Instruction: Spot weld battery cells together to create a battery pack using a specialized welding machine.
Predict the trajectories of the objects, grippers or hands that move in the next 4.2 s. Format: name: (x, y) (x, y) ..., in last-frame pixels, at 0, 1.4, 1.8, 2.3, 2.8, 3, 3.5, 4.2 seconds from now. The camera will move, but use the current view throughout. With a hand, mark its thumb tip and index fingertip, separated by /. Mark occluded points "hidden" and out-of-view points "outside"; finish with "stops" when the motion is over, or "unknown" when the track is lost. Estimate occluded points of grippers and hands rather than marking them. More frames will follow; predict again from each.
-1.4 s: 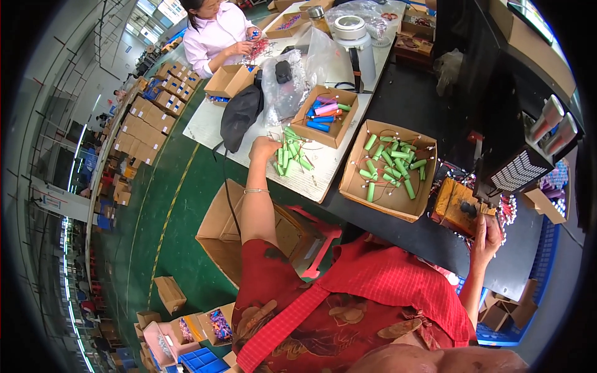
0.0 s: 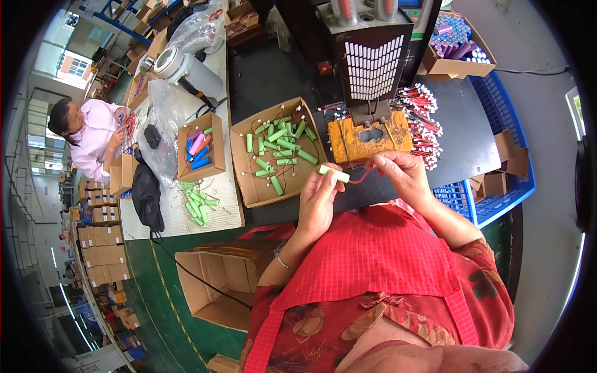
green battery cell with wire lead: (334, 173) (347, 179) (352, 180) (351, 165) (366, 131) (363, 130) (322, 134) hidden
left hand: (328, 175)/(336, 167) (355, 185)/(353, 173) (360, 186)/(358, 175) (360, 169)/(355, 155) (367, 137)/(366, 127) (366, 134)/(366, 123) (325, 140)/(321, 123) (193, 205)/(192, 209)
right hand: (377, 164)/(370, 161) (375, 182)/(379, 179) (375, 193)/(378, 188) (385, 161)/(385, 160) (381, 136)/(378, 137) (378, 134)/(377, 135) (388, 133)/(382, 135) (392, 136)/(388, 135)

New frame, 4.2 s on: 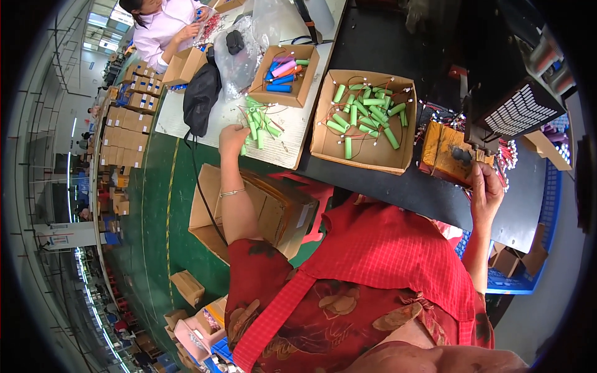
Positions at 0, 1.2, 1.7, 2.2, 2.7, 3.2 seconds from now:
green battery cell with wire lead: hidden (399, 191) (304, 152) (286, 149) (290, 145) (325, 178)
dark blue-handled scissors: (298, 40) (298, 40) (298, 40) (302, 45) (288, 35) (347, 187)
left hand: (246, 128)/(241, 131) (398, 189)/(404, 179) (302, 150)/(301, 140) (286, 145)/(283, 136) (291, 142)/(291, 131) (346, 179)/(351, 170)
right hand: (475, 169)/(472, 166) (420, 202)/(419, 197) (320, 45)/(316, 42) (318, 50)/(313, 45) (296, 41)/(291, 35) (361, 203)/(358, 181)

